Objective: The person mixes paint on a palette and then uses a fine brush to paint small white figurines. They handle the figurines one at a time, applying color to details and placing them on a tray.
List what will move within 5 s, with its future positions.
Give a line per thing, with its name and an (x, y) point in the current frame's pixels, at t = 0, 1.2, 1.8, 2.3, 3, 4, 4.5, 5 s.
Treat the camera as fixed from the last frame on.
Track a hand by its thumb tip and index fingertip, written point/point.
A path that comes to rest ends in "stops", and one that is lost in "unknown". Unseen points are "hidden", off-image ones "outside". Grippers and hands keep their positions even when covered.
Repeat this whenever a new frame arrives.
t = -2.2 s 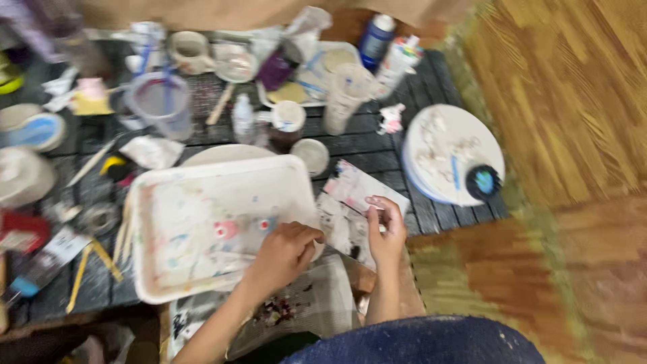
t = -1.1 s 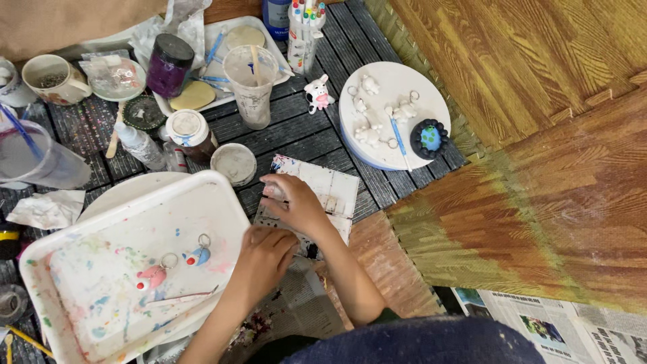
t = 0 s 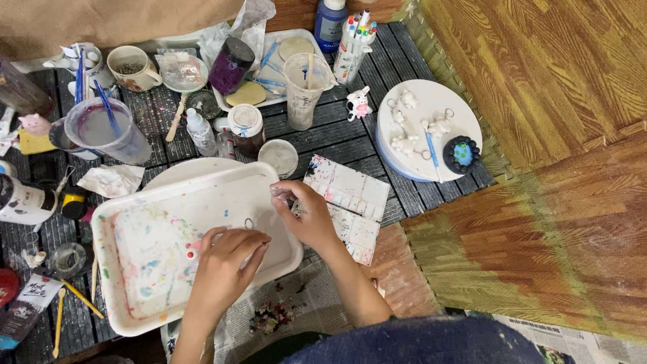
white paint jar: (25, 201) outside outside (158, 322) (197, 284) (263, 258) (208, 315) (134, 332)
black jar lid: (4, 190) outside (19, 275) (212, 274) (252, 241) (307, 230) (272, 261) (270, 269)
blue-handled sculpting tool: hidden hidden hidden hidden hidden (57, 296) (83, 281) (83, 281)
left hand: (264, 249)/(266, 240) (24, 312)/(0, 303) (106, 293)/outside (184, 304)/(168, 280) (74, 337)/(79, 316) (61, 330)/(41, 330) (246, 329)/(208, 288) (120, 325)/(140, 287)
right hand: (273, 201)/(275, 187) outside (23, 288)/(8, 248) (206, 275)/(203, 256) (248, 255)/(237, 226) (303, 239)/(295, 211) (263, 273)/(253, 251) (248, 306)/(243, 282)

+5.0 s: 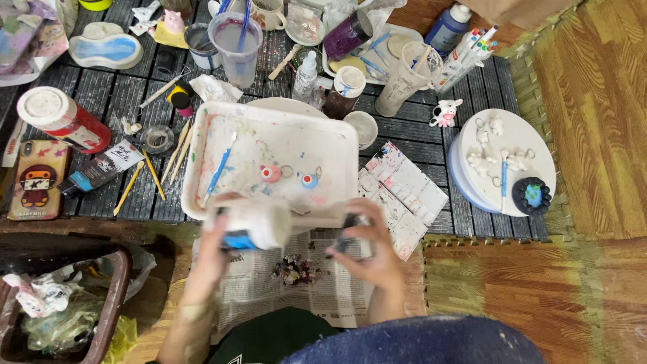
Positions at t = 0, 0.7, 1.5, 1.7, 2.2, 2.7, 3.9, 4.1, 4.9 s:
white paint jar: (251, 224) (186, 210) (193, 238) (203, 238) (221, 236) (225, 231) (326, 234) (353, 251) (353, 253)
black jar lid: (353, 233) (334, 137) (329, 146) stops
blue-handled sculpting tool: (218, 172) (218, 172) (267, 167) (318, 218) (237, 257) (237, 246) (459, 238) (463, 249) (435, 244)
left hand: (223, 219)/(238, 198) (132, 218)/(172, 195) (140, 244)/(177, 202) (152, 244)/(186, 194) (173, 236)/(202, 183) (179, 232)/(204, 185) (306, 246)/(316, 205) (337, 237)/(355, 236) (339, 230)/(357, 235)
right hand: (328, 254)/(345, 228) (290, 165)/(295, 140) (282, 170)/(289, 162) (365, 214)/(365, 216) (265, 274)/(270, 268) (263, 258)/(265, 252) (490, 263)/(485, 259) (475, 277)/(473, 277) (441, 267)/(443, 264)

